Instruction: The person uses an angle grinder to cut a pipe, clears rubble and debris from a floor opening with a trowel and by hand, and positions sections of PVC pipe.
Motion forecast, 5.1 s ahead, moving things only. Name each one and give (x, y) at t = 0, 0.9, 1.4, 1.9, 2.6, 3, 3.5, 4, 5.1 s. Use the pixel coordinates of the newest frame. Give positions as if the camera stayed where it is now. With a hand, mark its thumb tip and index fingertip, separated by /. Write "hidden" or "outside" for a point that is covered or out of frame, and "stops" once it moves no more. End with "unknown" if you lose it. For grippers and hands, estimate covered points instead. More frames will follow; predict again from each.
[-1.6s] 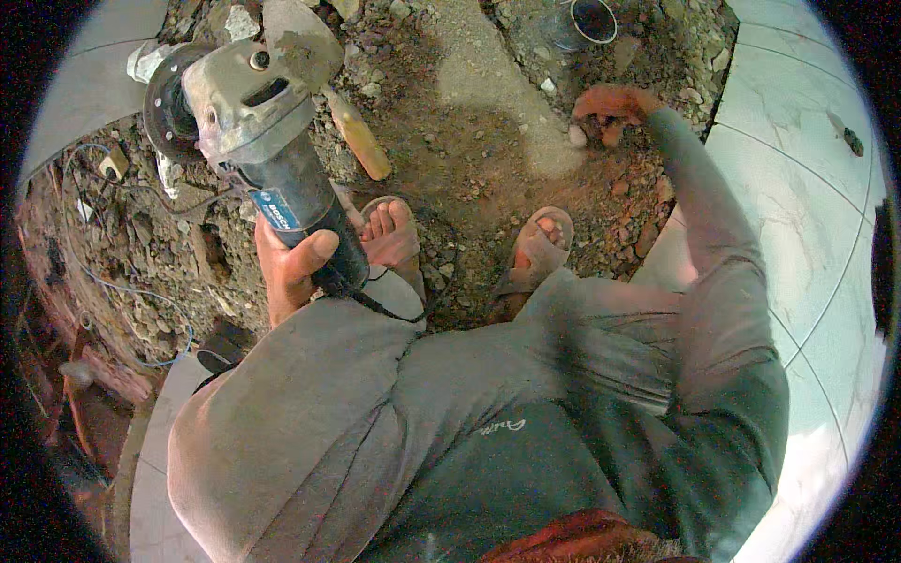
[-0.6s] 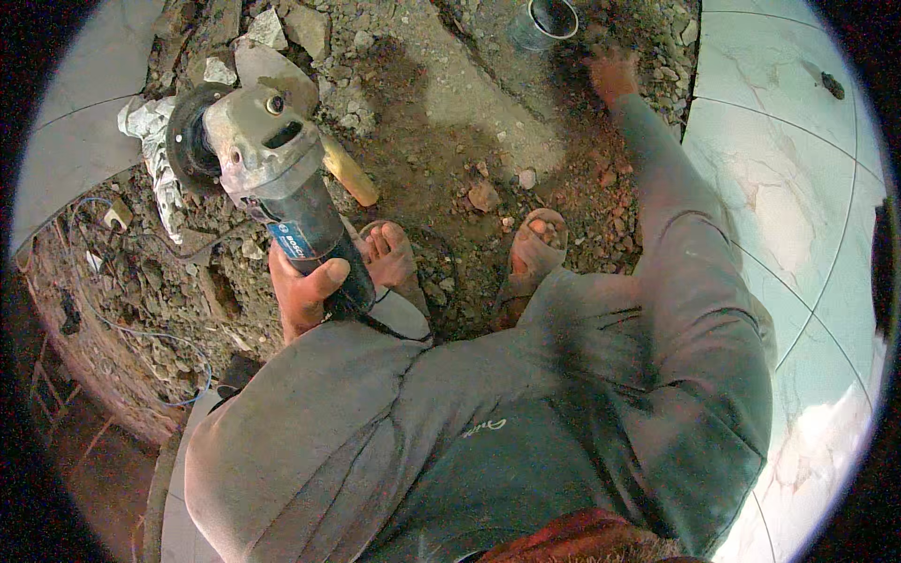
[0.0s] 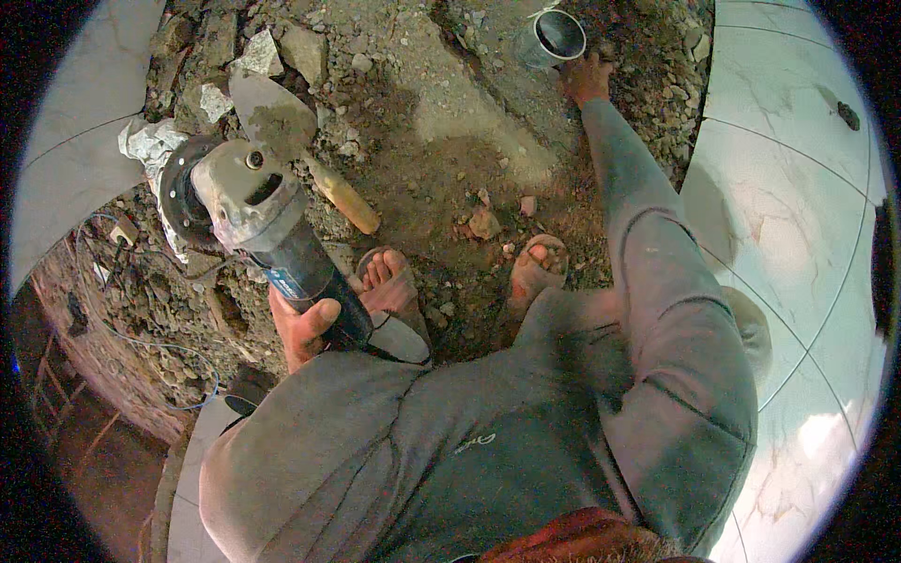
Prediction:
blue Bosch angle grinder: (270, 239) (296, 225) (344, 191) (346, 171) (346, 151) (352, 147) (440, 63) (465, 52) (475, 24)
left hand: (331, 298)/(312, 255) (358, 303)/(354, 244) (389, 248)/(358, 199) (401, 248)/(385, 204) (406, 227)/(385, 182) (405, 233)/(397, 185) (460, 182)/(432, 136) (378, 250)/(368, 231) (200, 163)/(176, 151)
right hand: (567, 84)/(580, 57) (606, 154)/(608, 134) (380, 150)/(381, 67) (331, 131)/(363, 41) (350, 96)/(363, 78) (345, 76)/(347, 86) (408, 92)/(445, 64) (438, 49)/(476, 47) (465, 2)/(491, 19)

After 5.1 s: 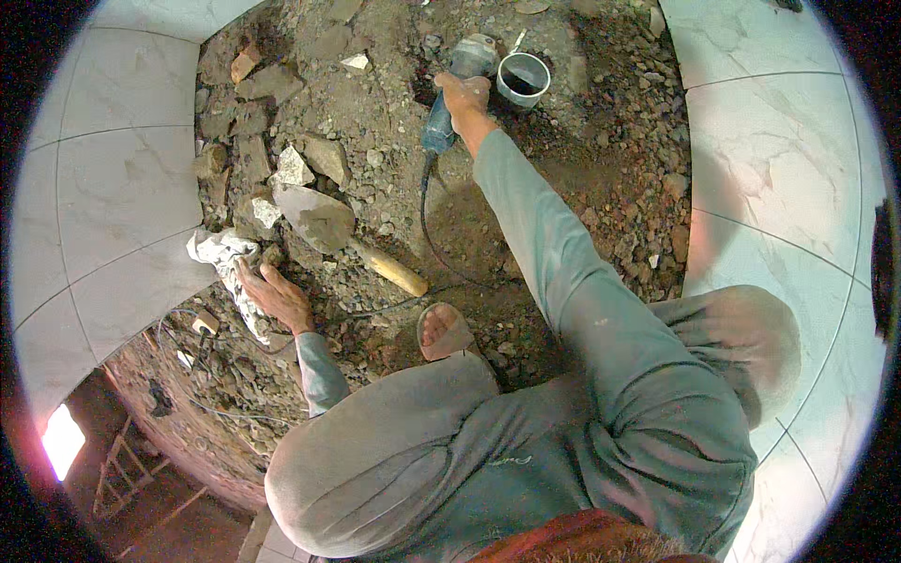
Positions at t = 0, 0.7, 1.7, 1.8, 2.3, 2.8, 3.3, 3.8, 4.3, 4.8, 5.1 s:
blue Bosch angle grinder: (455, 93) (487, 103) (434, 123) (441, 131) (481, 130) (485, 132) stops
left hand: (264, 265)/(241, 257) (264, 264)/(243, 258) (414, 156)/(429, 150) (427, 161)/(442, 154) (468, 325)/(466, 303) (470, 325)/(457, 295) stops
right hand: (437, 77)/(466, 82) (448, 96)/(462, 99) (419, 139)/(454, 122) (423, 145)/(451, 128) (464, 135)/(485, 122) (468, 135)/(485, 126) (475, 131)/(487, 131) (469, 130)/(484, 130) (470, 133)/(482, 133) (470, 135)/(482, 138) (473, 134)/(487, 142)

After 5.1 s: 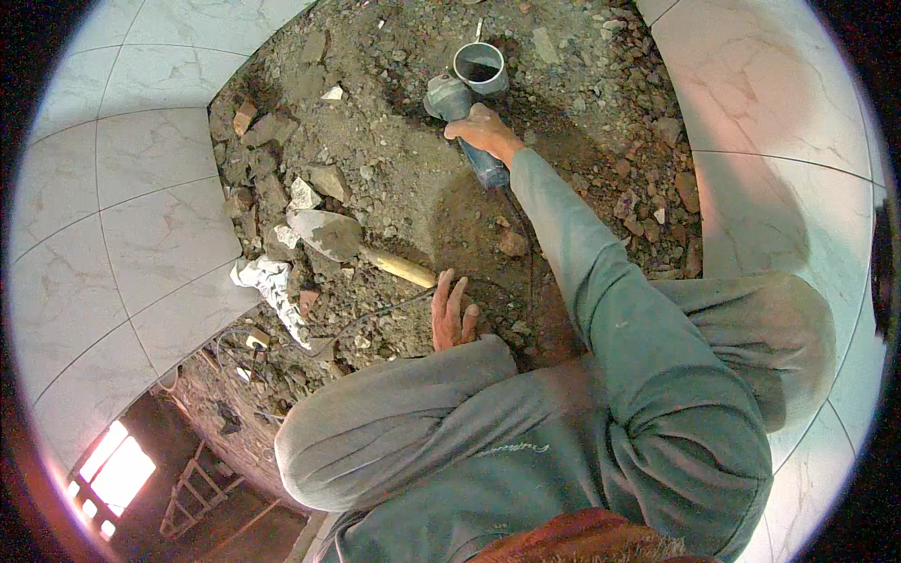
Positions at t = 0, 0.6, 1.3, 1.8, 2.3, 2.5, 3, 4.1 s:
blue Bosch angle grinder: (466, 129) (473, 131) (470, 137) (469, 140) (474, 143) (475, 140) (454, 122) (435, 99)
right hand: (451, 131)/(470, 134) (453, 133)/(470, 133) (451, 138)/(471, 130) (454, 142)/(469, 142) (451, 147)/(470, 143) (451, 141)/(471, 134) (430, 122)/(447, 126) (409, 82)/(448, 83)

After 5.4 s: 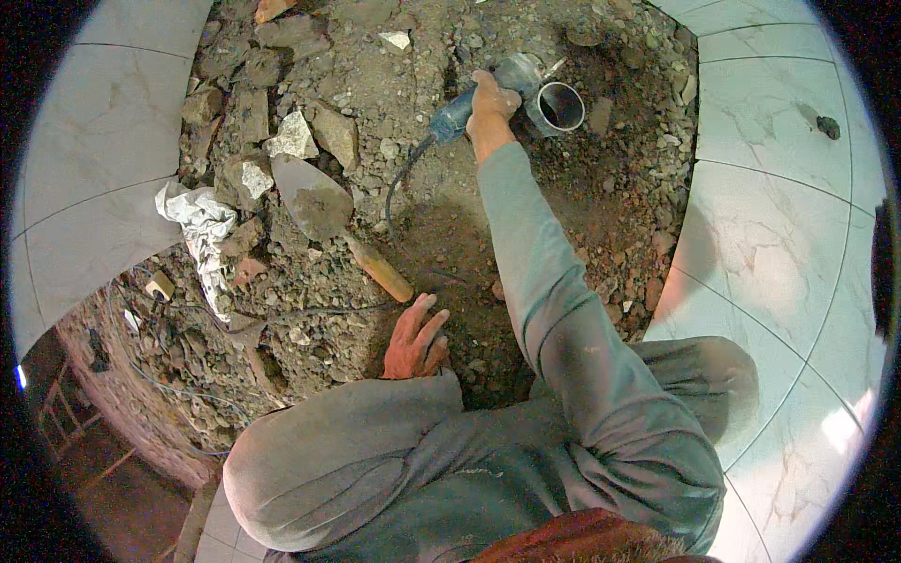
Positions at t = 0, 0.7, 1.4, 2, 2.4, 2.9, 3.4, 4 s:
blue Bosch angle grinder: (481, 99) (486, 102) (481, 107) (484, 109) (482, 111) (480, 114) stops
right hand: (478, 70)/(499, 93) (481, 75)/(504, 94) (471, 82)/(491, 99) (478, 87)/(490, 97) (472, 91)/(492, 99) (468, 90)/(488, 104) (470, 93)/(489, 105) (471, 97)/(484, 106)

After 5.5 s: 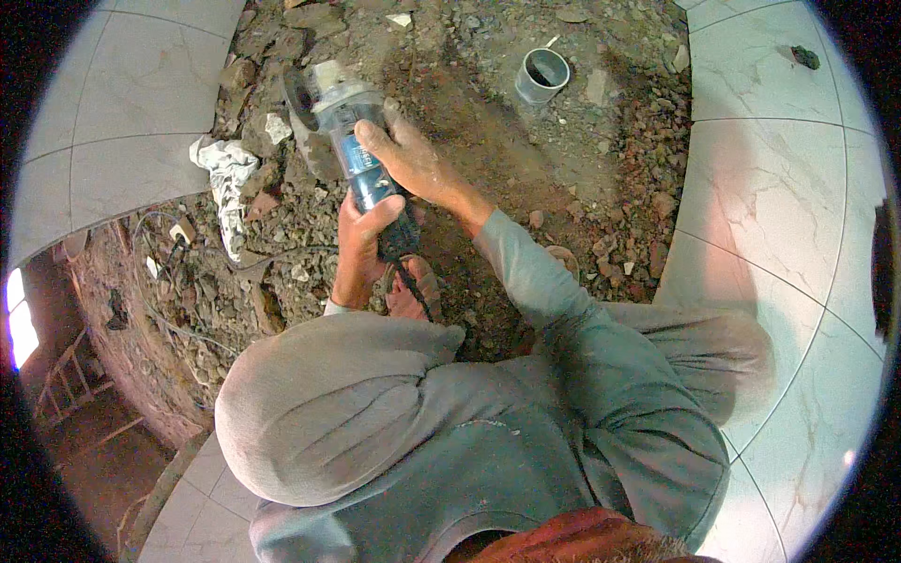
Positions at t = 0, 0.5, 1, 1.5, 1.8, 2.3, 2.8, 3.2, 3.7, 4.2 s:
blue Bosch angle grinder: (358, 149) (284, 192) (251, 192) (258, 212) (255, 205) (248, 216) (244, 225) (255, 227) (255, 228) (247, 230)
left hand: (400, 199)/(393, 177) (326, 238)/(323, 221) (294, 224)/(292, 212) (301, 241)/(294, 226) (296, 236)/(293, 225) (291, 248)/(283, 236) (289, 256)/(283, 242) (295, 257)/(286, 245) (294, 255)/(289, 246) (290, 257)/(280, 246)
right hand: (372, 123)/(377, 118) (632, 100)/(627, 92) (584, 54)/(576, 56) (548, 66)/(554, 60) (551, 60)/(554, 52) (553, 61)/(553, 50) (545, 61)/(539, 35) (522, 71)/(540, 46) (514, 45)/(524, 36) (550, 50)/(546, 38)

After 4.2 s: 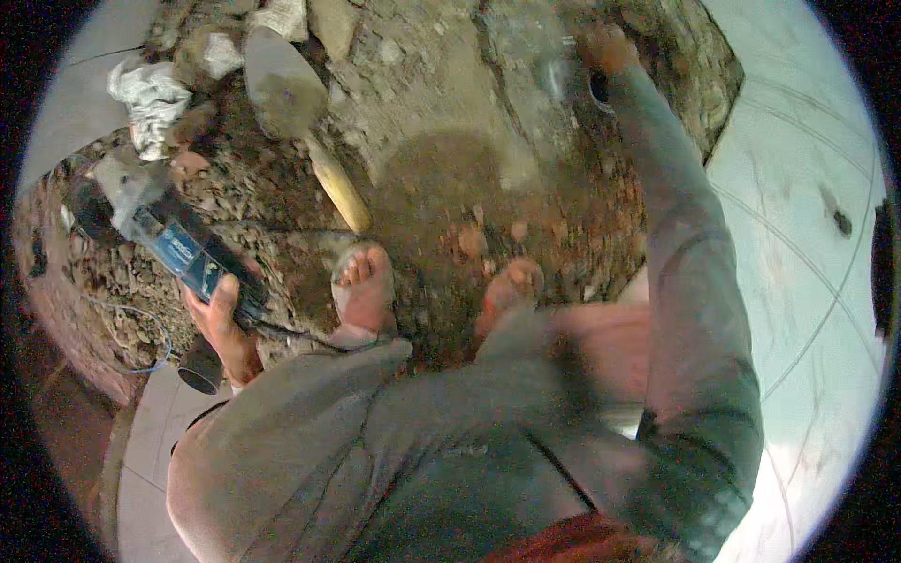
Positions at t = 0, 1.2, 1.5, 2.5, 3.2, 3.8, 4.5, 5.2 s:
blue Bosch angle grinder: (166, 234) (156, 241) (153, 241) (167, 235) (216, 242) (204, 257) (191, 250) (294, 165)
left hand: (226, 276)/(209, 246) (202, 281)/(181, 248) (202, 281)/(184, 251) (225, 286)/(207, 246) (266, 294)/(247, 261) (239, 288)/(238, 274) (231, 292)/(230, 282) (333, 241)/(321, 199)
right hand: (570, 30)/(571, 14) (566, 76)/(596, 56) (574, 87)/(587, 47) (558, 72)/(588, 39) (615, 67)/(597, 38) (560, 53)/(556, 50) (583, 55)/(585, 59) (318, 115)/(290, 113)

